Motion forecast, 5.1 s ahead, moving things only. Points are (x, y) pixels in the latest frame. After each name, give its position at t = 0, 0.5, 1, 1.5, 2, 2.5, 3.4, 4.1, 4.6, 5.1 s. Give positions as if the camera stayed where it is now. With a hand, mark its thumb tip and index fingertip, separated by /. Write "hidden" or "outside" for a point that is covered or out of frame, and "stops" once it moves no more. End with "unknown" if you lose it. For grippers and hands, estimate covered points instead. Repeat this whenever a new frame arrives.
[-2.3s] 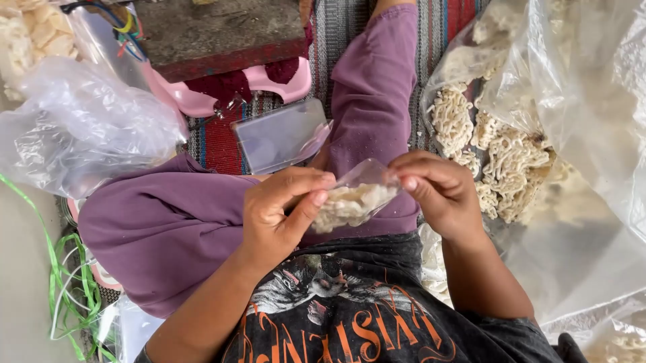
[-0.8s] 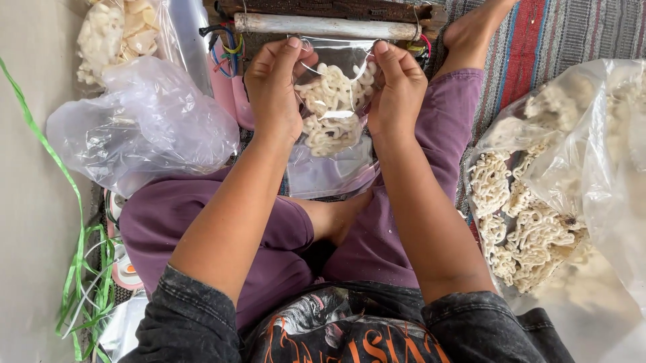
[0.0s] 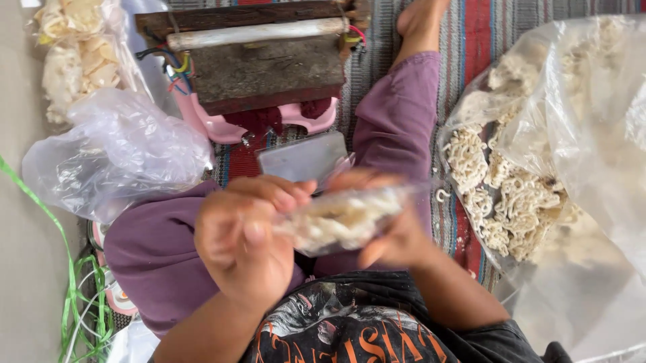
clear packet of crackers: (343, 219) (581, 279) outside outside outside stops
small clear plastic bag: hidden hidden hidden hidden hidden hidden (351, 222) (356, 206) (373, 219) (380, 209)
white curly cracker: hidden hidden hidden hidden hidden hidden (433, 179) (387, 207) (375, 203) (387, 191)
large clear sack of crackers: (550, 161) (550, 161) (550, 161) (597, 220) (590, 216) stops
left hand: (264, 230)/(272, 197) (450, 349)/(445, 270) (363, 193)/(353, 163) (355, 187)/(345, 161) (430, 207)/(438, 182) (285, 187)/(265, 161) (361, 200)/(348, 147) (339, 203)/(354, 179) (364, 221)/(369, 195) (378, 215)/(373, 170)
right hand: (389, 212)/(377, 181) (486, 270)/(463, 258) (636, 262)/outside (614, 229)/(634, 222) (581, 209)/(614, 196) (488, 188)/(492, 184) (434, 203)/(440, 166) (384, 215)/(403, 209) (383, 223)/(394, 197) (396, 208)/(412, 180)

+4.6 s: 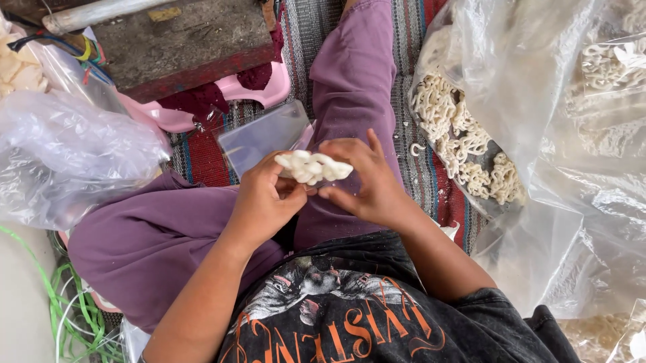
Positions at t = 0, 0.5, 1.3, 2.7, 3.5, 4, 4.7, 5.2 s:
small clear plastic bag: (313, 184) (317, 171) (333, 182) (335, 216) (325, 194) (295, 186) (196, 72) (198, 64)
white curly cracker: (313, 166) (322, 152) (327, 184) (331, 221) (320, 199) (289, 192) (202, 83) (203, 75)
left hand: (306, 186)/(308, 159) (315, 178)/(306, 131) (328, 203)/(328, 158) (347, 205)/(347, 179) (309, 188)/(317, 165) (247, 170)/(248, 161) (127, 32)/(138, 37) (119, 19)/(134, 24)
right hand: (323, 185)/(328, 156) (334, 167)/(344, 135) (363, 156)/(363, 155) (352, 214)/(346, 193) (367, 170)/(357, 175) (348, 170)/(346, 168) (219, 6)/(221, 9) outside/(224, 1)

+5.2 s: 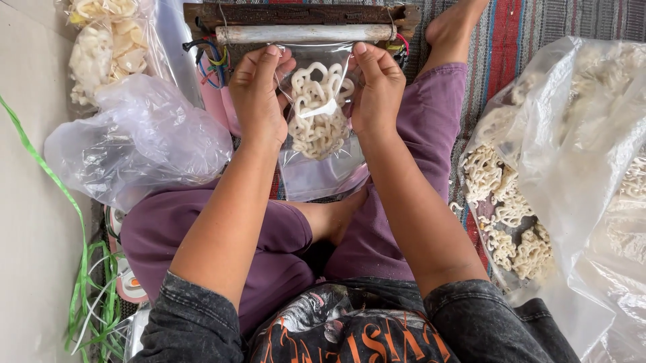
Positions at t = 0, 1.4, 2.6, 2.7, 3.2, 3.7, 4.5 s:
small clear plastic bag: (318, 101) outside outside (399, 361) (332, 223) (314, 122) (313, 116)
white curly cracker: (319, 111) outside outside outside (332, 229) (315, 132) (314, 124)
left hand: (272, 49)/(278, 54) outside unknown
right hand: (360, 47)/(359, 53) outside/(550, 348) outside outside/(415, 330) (377, 176)/(365, 180) (353, 65)/(350, 71) (349, 57)/(349, 62)

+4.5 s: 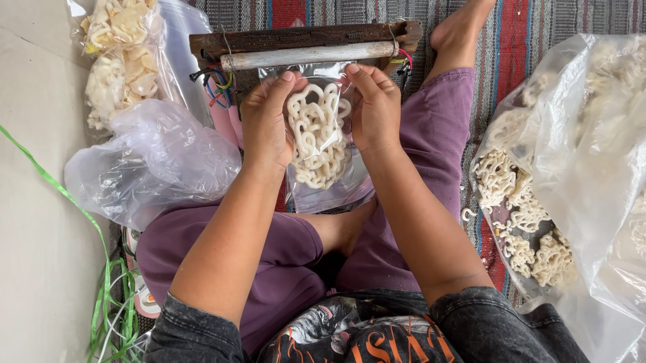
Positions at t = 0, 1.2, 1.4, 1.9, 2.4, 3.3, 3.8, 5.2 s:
small clear plastic bag: (318, 126) (377, 223) (430, 277) hidden hidden hidden hidden hidden
white curly cracker: (319, 134) (380, 229) (430, 277) hidden hidden hidden hidden hidden
small clear plastic bag: hidden hidden hidden hidden (316, 174) (412, 269) (424, 240) (425, 244)
white curly cracker: hidden hidden hidden hidden hidden (485, 265) (428, 244) (415, 255)
left hand: (291, 74)/(297, 79) (394, 226)/(386, 198) (471, 315)/(472, 274) (338, 193)/(327, 165) (301, 176)/(305, 151) (402, 243)/(411, 238) (409, 245)/(427, 225) (411, 259)/(413, 234)
right hand: (351, 66)/(351, 71) (399, 261)/(390, 191) (419, 297)/(422, 263) (524, 221)/(526, 206) (496, 197)/(514, 184) (488, 285)/(481, 253) (426, 249)/(440, 251) (541, 199)/(545, 193)

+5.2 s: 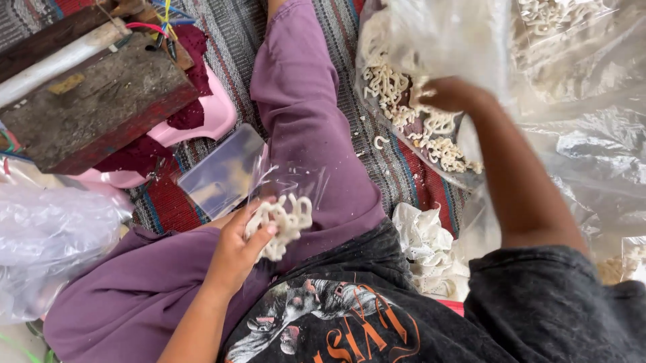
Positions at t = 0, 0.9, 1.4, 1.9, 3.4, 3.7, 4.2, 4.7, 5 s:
small clear plastic bag: (286, 207) (300, 197) (301, 212) (301, 214) (268, 220) (250, 200) (194, 176) (135, 125) (135, 124)
white curly cracker: (280, 222) (295, 211) (293, 227) (290, 233) (244, 248) (213, 225) (158, 191) (120, 152) (121, 152)
white curly cracker: hidden (368, 107) (357, 118) (323, 205) (246, 239) (217, 220) (158, 186) (107, 130) (107, 129)
left hand: (273, 228)/(272, 201) (285, 223)/(276, 177) (272, 235)/(276, 194) (277, 240)/(279, 196) (206, 241)/(214, 224) (175, 228)/(185, 228) (122, 204)/(128, 195) (16, 112)/(26, 112) (10, 109)/(25, 107)
right hand: (416, 99)/(422, 90) (392, 108)/(387, 85) (384, 109)/(367, 85) (338, 174)/(306, 182) (279, 199)/(274, 196) (262, 191)/(269, 194) (195, 167)/(186, 176) (95, 59)/(106, 68) (94, 57)/(102, 63)

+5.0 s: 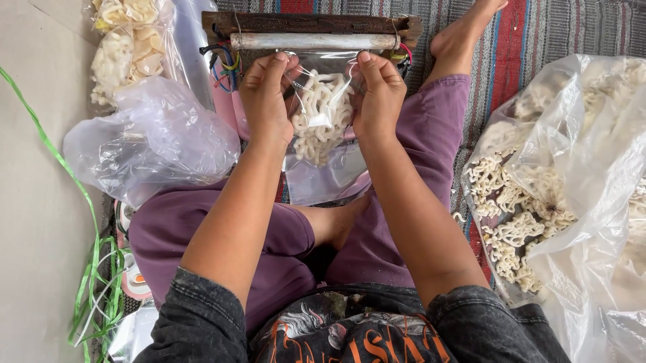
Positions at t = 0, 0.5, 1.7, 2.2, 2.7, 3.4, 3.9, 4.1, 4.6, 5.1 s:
small clear plastic bag: (323, 107) (341, 162) outside hidden hidden hidden hidden hidden hidden hidden
white curly cracker: (321, 126) (344, 170) hidden hidden hidden hidden hidden hidden hidden hidden
white curly cracker: (325, 105) (347, 160) hidden hidden hidden hidden hidden hidden hidden hidden
small clear plastic bag: hidden hidden hidden hidden hidden (310, 185) (321, 179) (332, 195) (364, 254) (380, 230)
white curly cracker: hidden hidden hidden hidden hidden hidden (517, 191) (498, 200) (442, 265) (403, 225)
large clear sack of crackers: (565, 202) (565, 202) (565, 202) (608, 229) (585, 220) stops
left hand: (281, 55)/(286, 58) (329, 135)/(332, 136) (489, 262)/(479, 200) (454, 225)/(454, 189) (392, 195)/(391, 171) (310, 193)/(297, 166) (305, 186)/(275, 159) (334, 198)/(325, 176) (364, 231)/(371, 233) (368, 237)/(388, 205)
right hand: (363, 54)/(361, 61) (362, 129)/(368, 106) (641, 180)/outside outside outside (494, 201)/(510, 183) (525, 204)/(546, 199) (493, 213)/(507, 195) (432, 281)/(445, 244) (405, 238)/(412, 228)

